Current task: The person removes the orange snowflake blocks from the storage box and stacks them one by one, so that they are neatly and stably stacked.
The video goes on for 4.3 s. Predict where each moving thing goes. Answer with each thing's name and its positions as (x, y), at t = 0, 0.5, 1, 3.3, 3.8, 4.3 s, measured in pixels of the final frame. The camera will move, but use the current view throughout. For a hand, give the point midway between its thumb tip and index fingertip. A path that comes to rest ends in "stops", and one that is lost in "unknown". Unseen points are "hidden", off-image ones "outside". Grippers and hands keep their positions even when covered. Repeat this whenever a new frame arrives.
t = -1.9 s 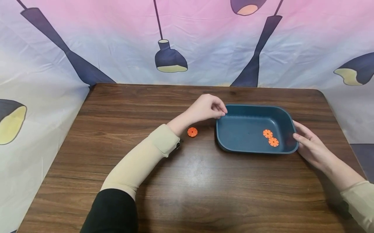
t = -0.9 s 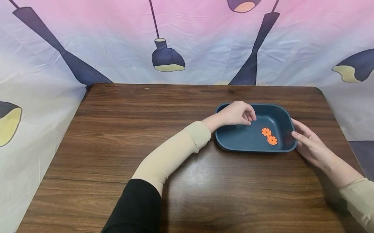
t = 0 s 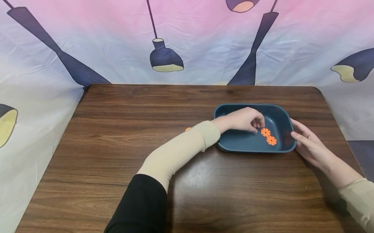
orange snowflake block: (265, 132) (265, 132) (265, 132) (252, 134) (251, 131) (238, 122)
left hand: (257, 130) (263, 132) (265, 133) (253, 133) (250, 128) (236, 118)

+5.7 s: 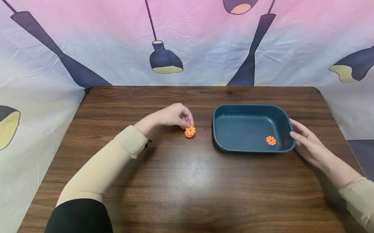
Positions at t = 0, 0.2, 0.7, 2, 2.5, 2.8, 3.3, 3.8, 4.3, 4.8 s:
left hand: (186, 126) (185, 127) (184, 128) (195, 122) (220, 119) (233, 121) (251, 129) (262, 135) (267, 141) (268, 144)

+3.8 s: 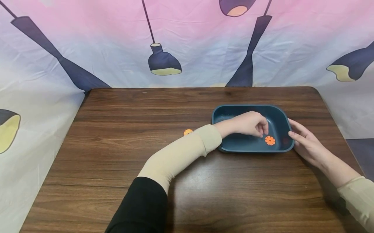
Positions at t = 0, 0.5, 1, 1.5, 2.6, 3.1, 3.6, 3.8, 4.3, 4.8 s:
orange snowflake block: (270, 140) (270, 140) (270, 141) (270, 141) (261, 138) (255, 125) (233, 116) (224, 116) (199, 120) (188, 127)
left hand: (261, 135) (265, 141) (267, 144) (269, 145) (259, 136) (254, 122) (230, 113) (220, 112) (195, 116) (184, 124)

